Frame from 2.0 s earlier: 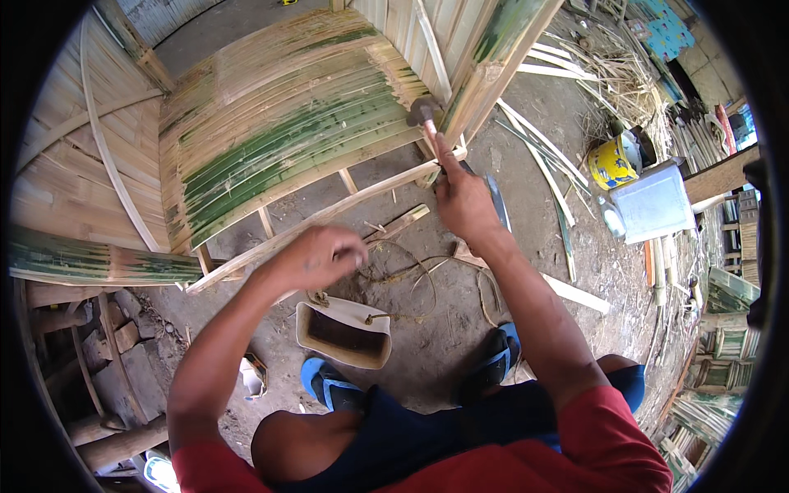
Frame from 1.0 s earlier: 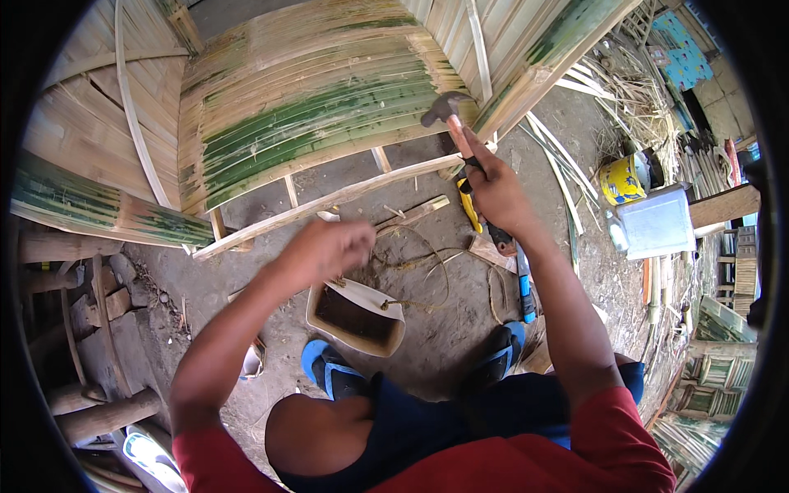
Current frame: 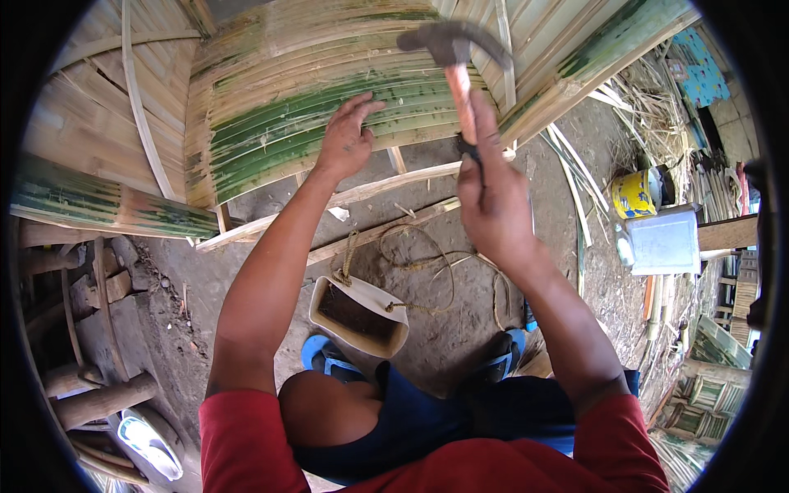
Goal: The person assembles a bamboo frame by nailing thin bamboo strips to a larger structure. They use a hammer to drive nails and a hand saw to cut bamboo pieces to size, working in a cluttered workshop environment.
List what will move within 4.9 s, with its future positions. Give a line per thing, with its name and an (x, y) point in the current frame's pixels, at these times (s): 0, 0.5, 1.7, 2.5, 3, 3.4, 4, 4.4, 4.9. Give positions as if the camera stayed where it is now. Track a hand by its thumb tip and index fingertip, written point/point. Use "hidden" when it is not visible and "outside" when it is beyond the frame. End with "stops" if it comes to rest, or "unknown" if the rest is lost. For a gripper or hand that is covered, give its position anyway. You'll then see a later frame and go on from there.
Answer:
claw hammer with orange and black handle: (464, 105) (439, 138) (365, 155) (233, 182) (329, 159) (398, 129) (342, 118) (323, 161) (344, 75)
left hand: (372, 130)/(384, 108) (358, 324)/(358, 318) (339, 318)/(341, 317) (345, 320)/(338, 315) (347, 310)/(346, 311) (331, 289)/(335, 277) (293, 164)/(290, 160) (297, 165)/(290, 163) (279, 161)/(282, 147)
right hand: (459, 167)/(457, 94) (460, 161)/(440, 93) (387, 179)/(364, 138) (249, 183)/(221, 161) (345, 179)/(328, 142) (417, 157)/(399, 116) (374, 152)/(346, 102) (367, 193)/(328, 137) (356, 149)/(338, 68)

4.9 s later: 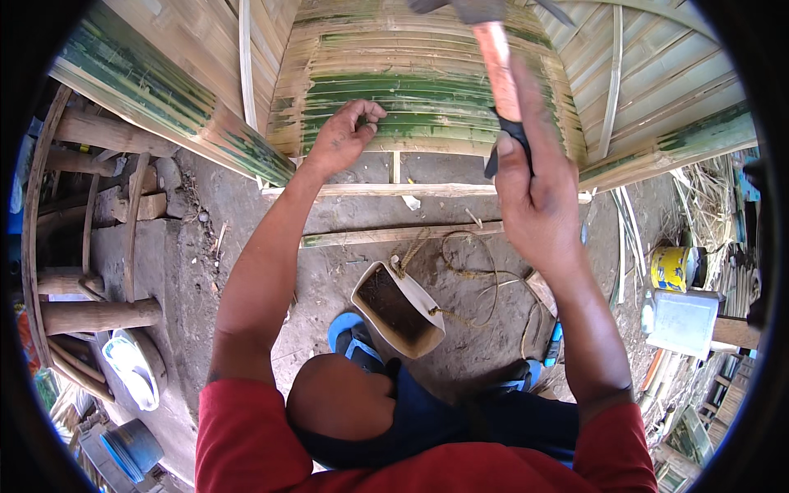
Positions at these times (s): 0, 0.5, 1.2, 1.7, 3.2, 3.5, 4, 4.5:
claw hammer with orange and black handle: (502, 80) (432, 152) (416, 160) (371, 149) (315, 153) (292, 167) (434, 179) (564, 330)
machete with blue handle: (555, 339) (555, 339) (555, 339) (555, 339) (555, 339) (555, 339) (555, 339) (579, 292)
left hand: (375, 133)/(381, 120) (376, 303)/(375, 301) (378, 304)/(384, 303) (311, 167)/(308, 162) (311, 231)/(312, 219) (328, 251)/(331, 242) (349, 238)/(356, 228) (568, 264)/(578, 264)
right hand: (487, 151)/(500, 72) (466, 161)/(451, 100) (433, 190)/(421, 139) (392, 184)/(372, 139) (344, 174)/(323, 116) (352, 164)/(334, 106) (463, 213)/(453, 188) (543, 325)/(559, 321)

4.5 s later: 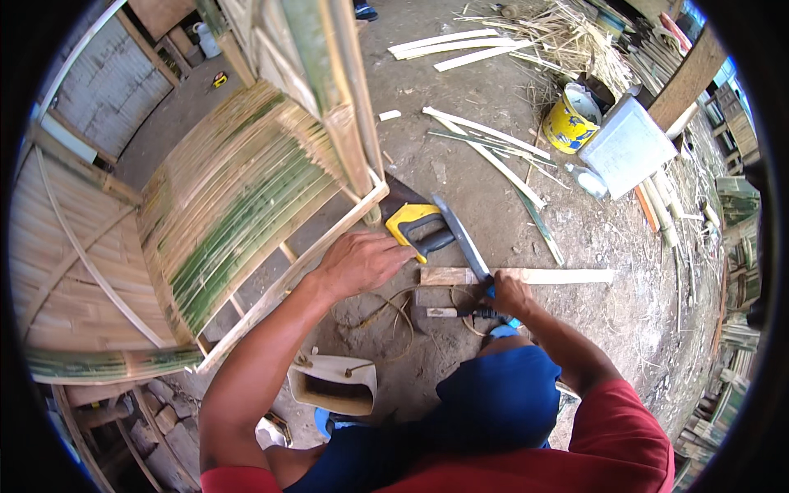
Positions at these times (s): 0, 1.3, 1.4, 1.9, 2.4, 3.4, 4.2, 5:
machete with blue handle: (470, 251) (296, 11) (296, 26) (414, 71) (388, 67) (445, 110) (461, 146) (461, 146)
thick brown wooden block: hidden (341, 22) (341, 22) (374, 13) (388, 36) outside (389, 37) (414, 106)
left hand: (396, 262)/(406, 252) (372, 72)/(396, 58) (373, 73)/(396, 58) (384, 58)/(392, 49) (371, 68)/(389, 61) (370, 88)/(385, 75) (363, 77)/(372, 65) (352, 50)/(384, 36)
right hand: (483, 295)/(498, 278) (321, 46)/(320, 29) (316, 53)/(314, 40) (445, 76)/(438, 71) (387, 89)/(402, 88) (438, 137)/(451, 129) (356, 90)/(387, 86) (449, 194)/(448, 152)

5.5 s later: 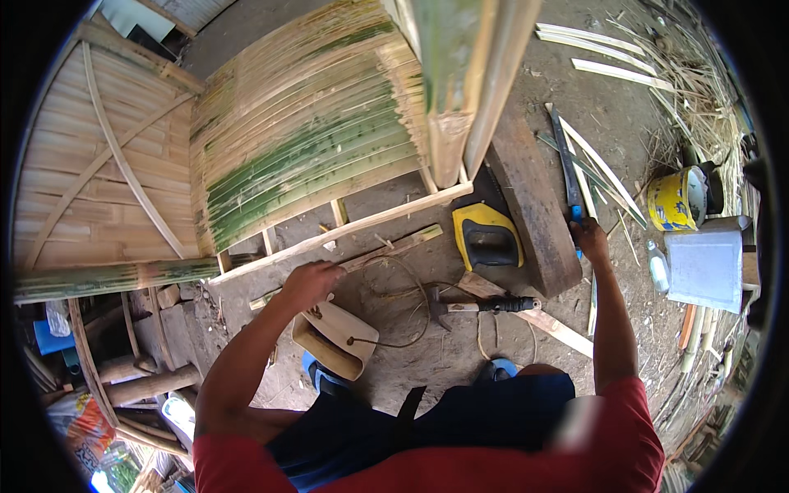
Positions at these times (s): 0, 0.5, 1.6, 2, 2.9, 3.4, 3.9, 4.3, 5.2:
machete with blue handle: (571, 182) (626, 204) (472, 235) (467, 237) (693, 285) (609, 238) (635, 228) (579, 252) (491, 336)
flat bamboo slat with green patches: (348, 266) (353, 262) (332, 224) (334, 222) (474, 267) (475, 269) (470, 259) (447, 262) (309, 226)
left hand: (336, 277)/(343, 270) (347, 278)/(346, 265) (335, 239)/(340, 210) (331, 238)/(337, 209) (491, 274)/(471, 266) (473, 281)/(482, 263) (463, 275)/(470, 257) (442, 280)/(461, 252) (317, 233)/(322, 208)
right hand: (574, 223)/(583, 221) (596, 266)/(605, 262) (481, 307)/(496, 296) (476, 303)/(490, 297) (636, 334)/(652, 320) (590, 295)/(601, 297) (596, 296)/(607, 298) (557, 296)/(557, 303) (530, 369)/(535, 364)

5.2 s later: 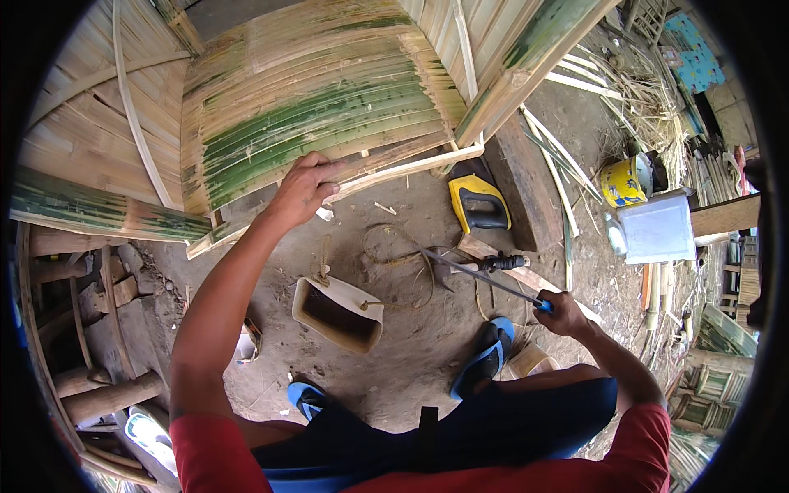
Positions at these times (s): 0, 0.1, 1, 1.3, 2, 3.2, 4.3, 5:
machete with blue handle: (499, 286) (474, 305) (232, 258) (242, 257) (545, 338) (550, 222) (600, 187) (605, 193)
flat bamboo slat with green patches: (320, 185) (316, 181) (313, 194) (312, 195) (342, 233) (473, 233) (497, 243) (491, 244)
left hand: (335, 189)/(342, 164) (338, 189)/(345, 164) (321, 207)/(334, 179) (322, 207)/(334, 179) (356, 224)/(354, 224) (453, 261)/(467, 235) (491, 250)/(492, 237) (483, 261)/(480, 251)
right hand: (537, 313)/(540, 308) (522, 332)/(526, 324) (251, 328)/(255, 297) (244, 323)/(254, 302) (581, 377)/(587, 363) (535, 260)/(540, 262) (577, 236)/(584, 239) (576, 238)/(584, 240)

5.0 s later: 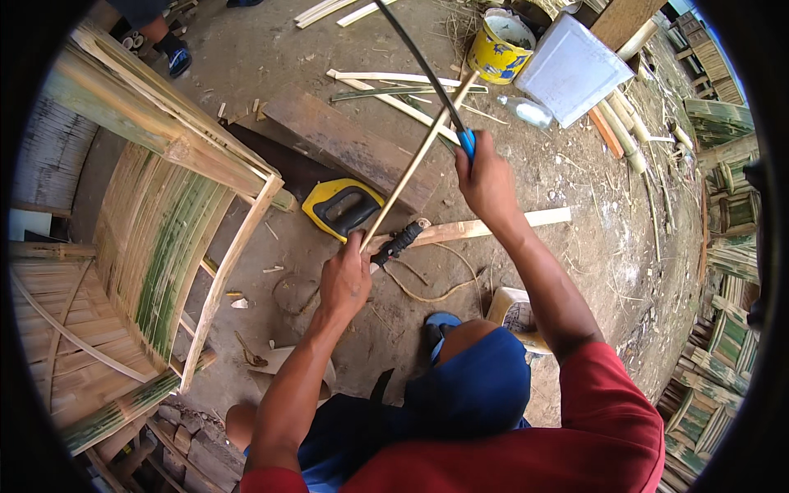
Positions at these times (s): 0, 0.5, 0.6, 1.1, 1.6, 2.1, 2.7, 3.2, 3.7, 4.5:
claw hammer with orange and black handle: (375, 264) (375, 264) (375, 264) (375, 264) (375, 264) (375, 264) (380, 262) (370, 288) (252, 245) (230, 218)
machete with blue handle: (444, 96) (448, 191) (450, 205) (424, 263) stops
flat bamboo slat with green patches: (366, 240) (196, 258) (170, 293) (201, 288) stops
left hand: (370, 261)/(364, 253) (231, 260)/(210, 249) (178, 292)/(167, 292) (200, 289)/(198, 299) (198, 330)/(183, 317) (194, 331)/(181, 317) (323, 359)/(325, 356) (294, 385)/(294, 384) (248, 190)/(246, 183) (245, 193)/(246, 181)
right hand: (452, 166)/(466, 159) (450, 232)/(461, 239) (447, 243)/(460, 241) (220, 254)/(199, 240) (233, 242)/(220, 232) (231, 235)/(221, 221) (384, 270)/(377, 252) (370, 284)/(386, 282) (295, 275)/(287, 235) (264, 248)/(270, 233)

